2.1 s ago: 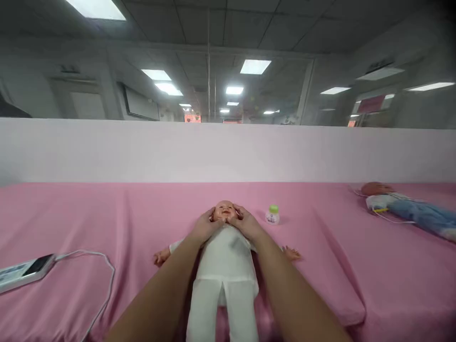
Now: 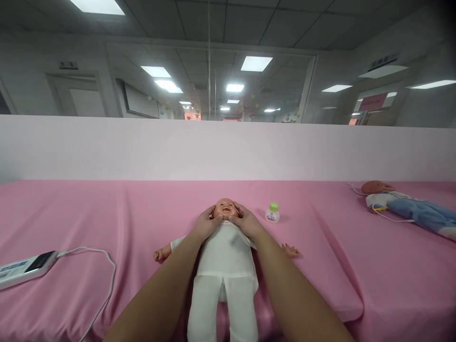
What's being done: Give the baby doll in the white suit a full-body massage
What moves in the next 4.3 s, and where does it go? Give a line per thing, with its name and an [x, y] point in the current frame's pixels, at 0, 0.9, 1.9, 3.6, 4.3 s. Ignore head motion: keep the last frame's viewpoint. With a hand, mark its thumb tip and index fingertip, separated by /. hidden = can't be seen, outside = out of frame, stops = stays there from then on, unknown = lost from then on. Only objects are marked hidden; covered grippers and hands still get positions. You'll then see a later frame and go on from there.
right hand: [228, 217]/[232, 201] [229, 216]/[232, 201] [230, 214]/[232, 201] [273, 220]/[271, 201] [273, 219]/[270, 203]

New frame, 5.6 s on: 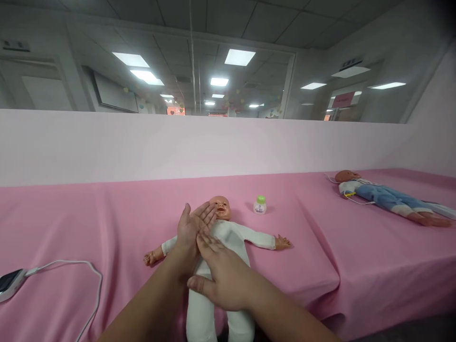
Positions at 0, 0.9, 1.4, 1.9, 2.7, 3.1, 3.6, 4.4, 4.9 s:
left hand: [190, 202]/[211, 202] [184, 202]/[208, 199] [183, 202]/[205, 199] [195, 207]/[215, 205] [210, 266]/[219, 250] [209, 273]/[221, 255] [218, 245]/[225, 231] [208, 236]/[211, 224] [208, 236]/[211, 224]
right hand: [189, 281]/[197, 233] [176, 283]/[192, 230] [182, 275]/[197, 229] [199, 263]/[206, 223] [221, 267]/[212, 242] [233, 238]/[230, 223] [234, 239]/[231, 223] [222, 295]/[211, 260] [226, 245]/[228, 223]

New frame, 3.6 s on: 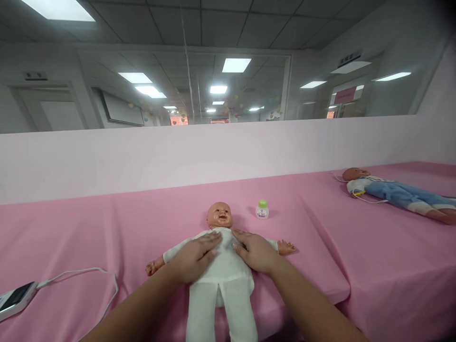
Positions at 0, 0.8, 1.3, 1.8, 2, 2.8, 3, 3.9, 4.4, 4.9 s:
left hand: [217, 253]/[224, 239] [207, 244]/[211, 232] [208, 245]/[211, 232] [210, 281]/[223, 258] [218, 292]/[234, 271] [214, 245]/[215, 231] stops
right hand: [235, 246]/[231, 230] [220, 307]/[209, 269] [225, 253]/[228, 230] [233, 242]/[230, 230] [233, 242]/[230, 230] [233, 243]/[230, 229] [233, 244]/[229, 230] [234, 247]/[229, 231] [234, 249]/[228, 232] [232, 300]/[215, 277]

